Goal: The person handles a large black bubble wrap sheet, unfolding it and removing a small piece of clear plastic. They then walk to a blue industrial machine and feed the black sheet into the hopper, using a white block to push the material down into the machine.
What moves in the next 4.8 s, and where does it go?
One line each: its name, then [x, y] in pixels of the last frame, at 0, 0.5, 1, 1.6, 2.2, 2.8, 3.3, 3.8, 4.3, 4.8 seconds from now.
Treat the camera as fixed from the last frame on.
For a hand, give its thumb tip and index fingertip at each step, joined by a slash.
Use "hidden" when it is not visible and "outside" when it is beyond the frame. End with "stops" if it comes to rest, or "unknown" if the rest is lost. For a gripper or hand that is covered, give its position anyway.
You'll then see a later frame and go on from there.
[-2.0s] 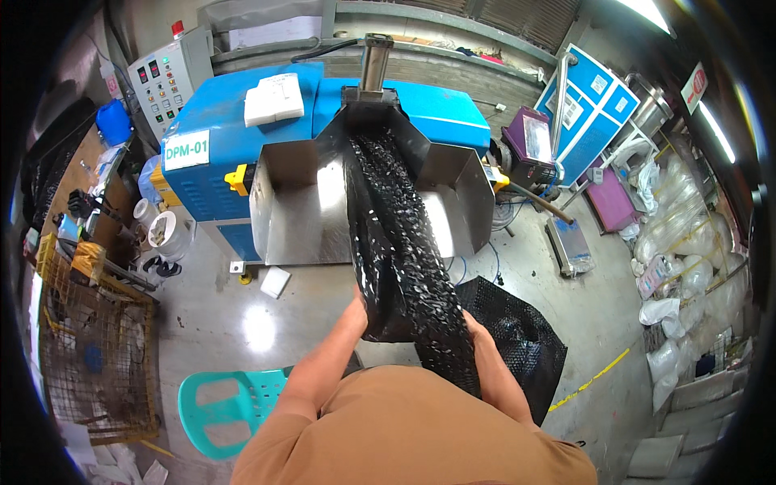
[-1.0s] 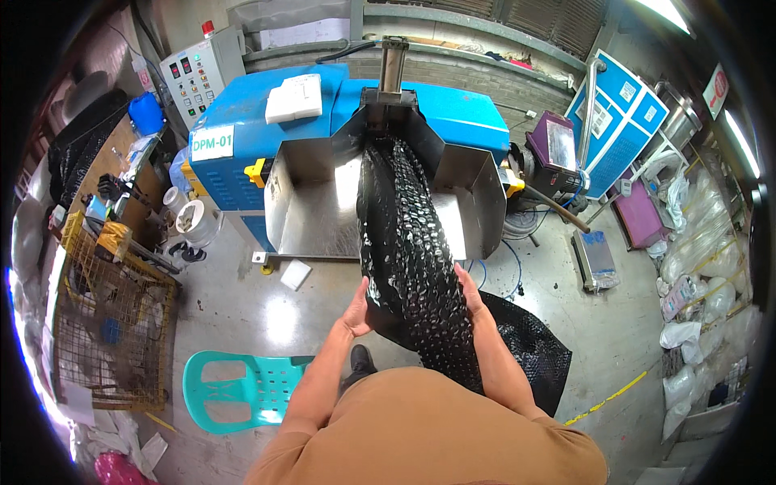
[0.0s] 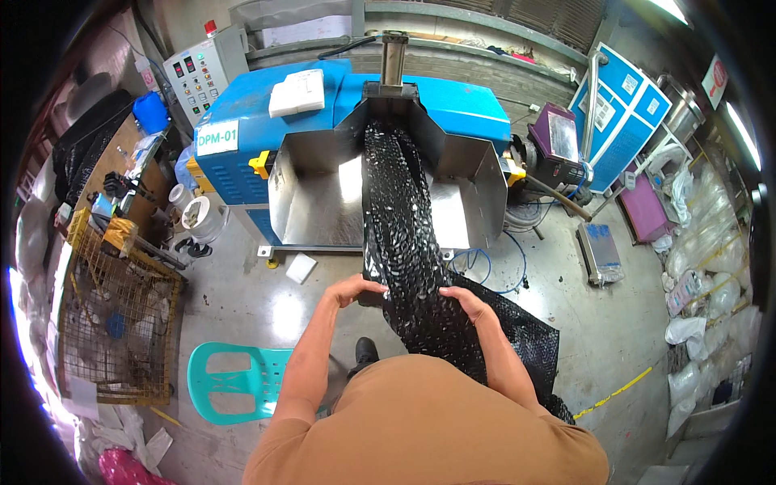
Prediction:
black bubble wrap sheet: [409, 261] [407, 264] [410, 265] [409, 257] [404, 246] [401, 236] [398, 236] [397, 228] [394, 228] [403, 231]
left hand: [382, 287]/[387, 282] [368, 293]/[382, 294] [370, 295]/[375, 287] [374, 296]/[370, 282] [369, 279]/[371, 279] [366, 281]/[374, 280] [384, 278]/[386, 271] [382, 285]/[378, 275] [374, 280]/[362, 273] [381, 284]/[374, 277]
right hand: [442, 287]/[434, 292] [458, 280]/[441, 287] [455, 292]/[450, 290] [450, 296]/[446, 287] [457, 275]/[450, 279] [441, 279]/[442, 277] [446, 265]/[441, 264] [443, 281]/[441, 282] [441, 282]/[440, 283] [441, 289]/[439, 293]

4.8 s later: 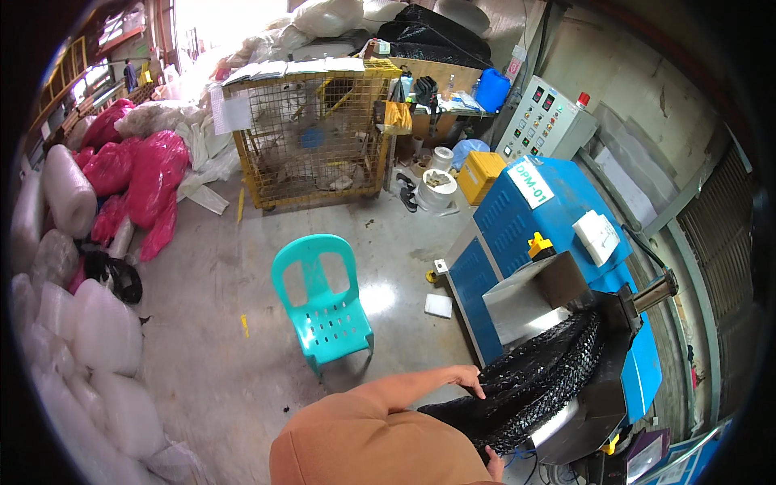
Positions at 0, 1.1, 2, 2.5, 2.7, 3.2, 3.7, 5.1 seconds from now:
black bubble wrap sheet: [531, 390] [529, 384] [529, 382] [531, 385] [532, 386] [530, 383] [536, 382] [542, 376]
left hand: [481, 395]/[482, 386] [499, 399]/[489, 363] [487, 420]/[487, 402] [487, 421]/[487, 414] [492, 420]/[490, 417] [494, 424]/[486, 423] [498, 427]/[497, 414] [495, 425]/[497, 414]
right hand: [490, 444]/[484, 443] [524, 431]/[516, 421] [526, 428]/[517, 421] [513, 432]/[514, 429] [508, 436]/[504, 433] [507, 429]/[497, 423] [510, 434]/[502, 429] [517, 424]/[501, 419]

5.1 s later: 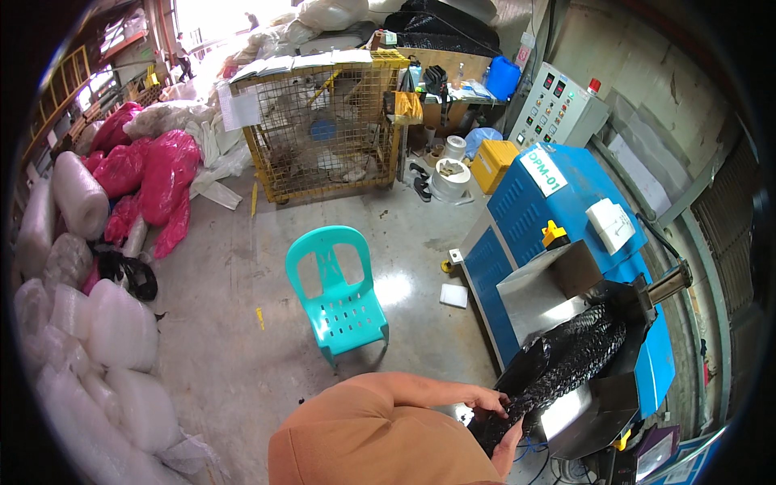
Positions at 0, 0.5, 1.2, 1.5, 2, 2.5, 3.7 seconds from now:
black bubble wrap sheet: [555, 367] [557, 363] [555, 362] [549, 373] [548, 379] [550, 391] [490, 416]
left hand: [507, 417]/[510, 406] [508, 409]/[506, 401] [511, 412]/[514, 409] [510, 414]/[514, 413] [513, 404]/[514, 400] [513, 409]/[512, 406] [355, 406]/[359, 407]
right hand: [529, 416]/[514, 411] [518, 405]/[511, 402] [513, 408]/[523, 403] [516, 409]/[527, 404] [510, 401]/[522, 401] [512, 416]/[535, 414] [430, 433]/[461, 435]

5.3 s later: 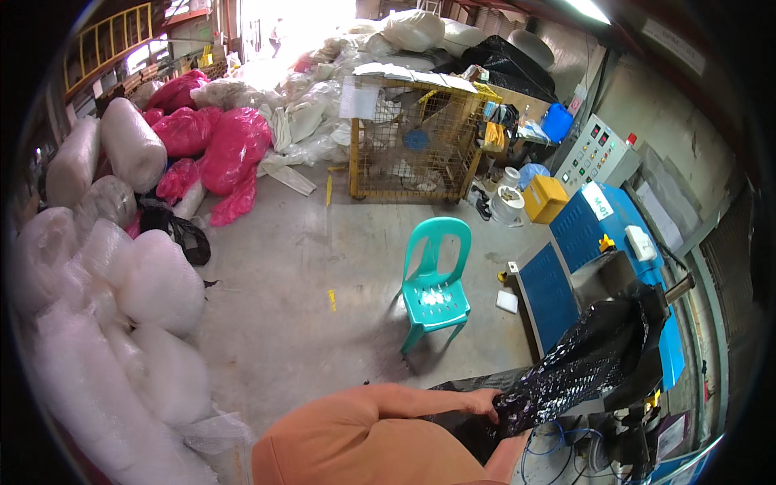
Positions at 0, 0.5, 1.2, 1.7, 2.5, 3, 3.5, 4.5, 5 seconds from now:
black bubble wrap sheet: [560, 378] [547, 388] [548, 406] [548, 405] [539, 395] [511, 388] [489, 371] [510, 424] [535, 430]
left hand: [495, 424]/[504, 400] [510, 394]/[510, 386] [489, 437]/[490, 430] [499, 419]/[502, 407] [489, 438]/[496, 430] [461, 367]/[465, 362] [405, 300]/[422, 296] [388, 345]/[402, 319] [425, 296]/[440, 274]
right hand: [530, 389]/[516, 384] [499, 420]/[494, 419] [516, 427]/[525, 416] [481, 456]/[487, 446] [491, 413]/[506, 392] [473, 437]/[478, 427] [462, 439]/[450, 448] [439, 456]/[437, 451] [487, 447]/[475, 449]

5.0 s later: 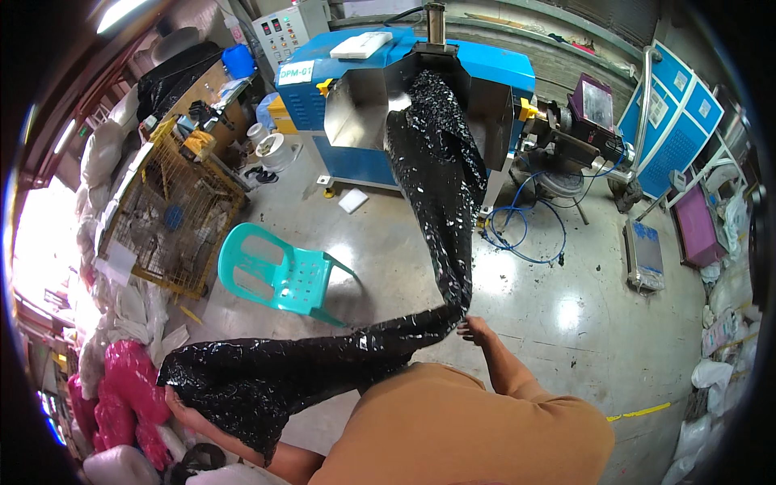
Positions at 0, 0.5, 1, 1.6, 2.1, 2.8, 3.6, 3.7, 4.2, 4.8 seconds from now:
black bubble wrap sheet: [443, 285] [444, 206] [401, 160] [395, 117] [402, 124] [403, 128] [412, 129] [416, 127] [416, 140] [398, 121]
white foam block: [361, 45] [361, 45] [361, 45] [361, 45] [361, 45] [360, 43] [477, 48] [490, 57] [415, 75] [431, 60]
left hand: [171, 393]/[167, 367] [188, 244]/[187, 228] [210, 169]/[221, 164] [367, 109]/[361, 109] [400, 128]/[383, 127] [396, 131]/[388, 128] [400, 130]/[396, 128] [406, 128]/[405, 127] [416, 126]/[410, 129] [335, 133]/[343, 128]
right hand: [460, 313]/[459, 321] [490, 211]/[491, 221] [464, 161]/[489, 162] [403, 125]/[401, 121] [407, 131]/[412, 134] [359, 63]/[364, 48] [495, 67]/[502, 62] [505, 80]/[513, 74] [436, 86]/[433, 76] [447, 74]/[448, 67]

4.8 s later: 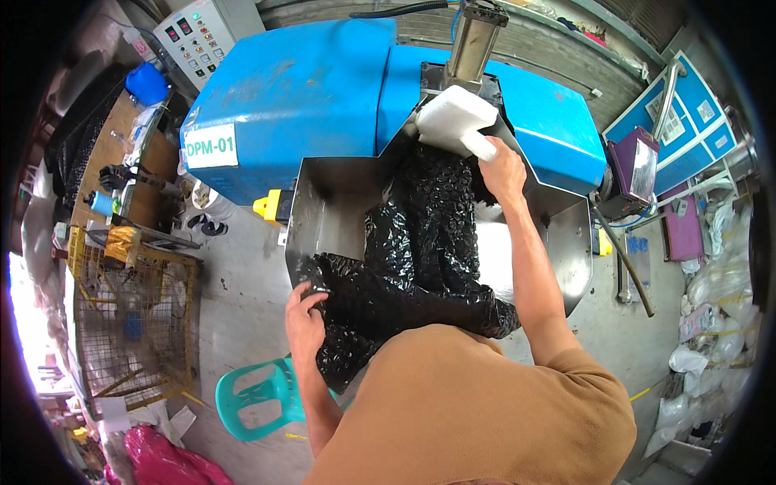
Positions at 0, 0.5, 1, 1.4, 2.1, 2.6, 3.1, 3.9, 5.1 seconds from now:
black bubble wrap sheet: [412, 267] [429, 251] [423, 244] [427, 242] [426, 267] [424, 256] [424, 247] [426, 255] [431, 254]
white foam block: [457, 121] [478, 145] [499, 179] [504, 169] [459, 189] [467, 141] [477, 132] [456, 162] [333, 78]
left hand: [316, 309]/[324, 293] [396, 257]/[365, 234] [385, 251]/[368, 238] [390, 245]/[380, 239] [413, 213]/[408, 200] [398, 265]/[379, 253] [394, 249]/[386, 250] [393, 245]/[387, 246] [392, 240]/[387, 241]
right hand: [487, 159]/[488, 141] [494, 182]/[503, 172] [504, 222]/[536, 201] [517, 207]/[527, 194] [464, 215]/[460, 185] [460, 144]/[460, 124] [473, 128]/[479, 108] [454, 161]/[462, 141] [464, 311]/[487, 269]

